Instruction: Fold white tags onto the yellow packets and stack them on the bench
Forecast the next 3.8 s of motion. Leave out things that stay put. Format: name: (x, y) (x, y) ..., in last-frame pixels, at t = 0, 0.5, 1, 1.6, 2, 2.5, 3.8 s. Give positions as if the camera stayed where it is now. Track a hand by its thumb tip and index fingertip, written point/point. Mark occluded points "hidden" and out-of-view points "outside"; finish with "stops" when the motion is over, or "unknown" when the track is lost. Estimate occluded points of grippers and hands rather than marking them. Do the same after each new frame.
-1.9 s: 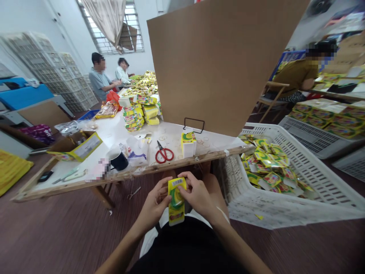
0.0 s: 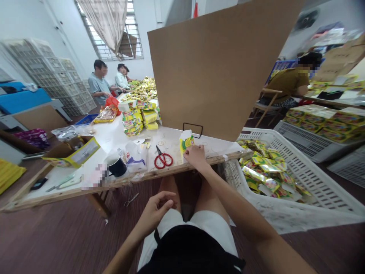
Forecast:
yellow packet with white tag: (186, 143) (153, 187) (160, 191) (165, 189) (163, 195) (172, 197) (173, 203)
left hand: (174, 201)/(177, 197) (148, 181)/(161, 177) (154, 189)/(163, 186) (163, 189)/(165, 182) (161, 188)/(161, 187) (170, 201)/(164, 181) (172, 201)/(168, 183)
right hand: (186, 151)/(187, 154) (159, 211)/(158, 215) (167, 203)/(166, 190) (170, 191)/(169, 189) (169, 194)/(167, 195) (178, 191)/(175, 180) (177, 194)/(174, 182)

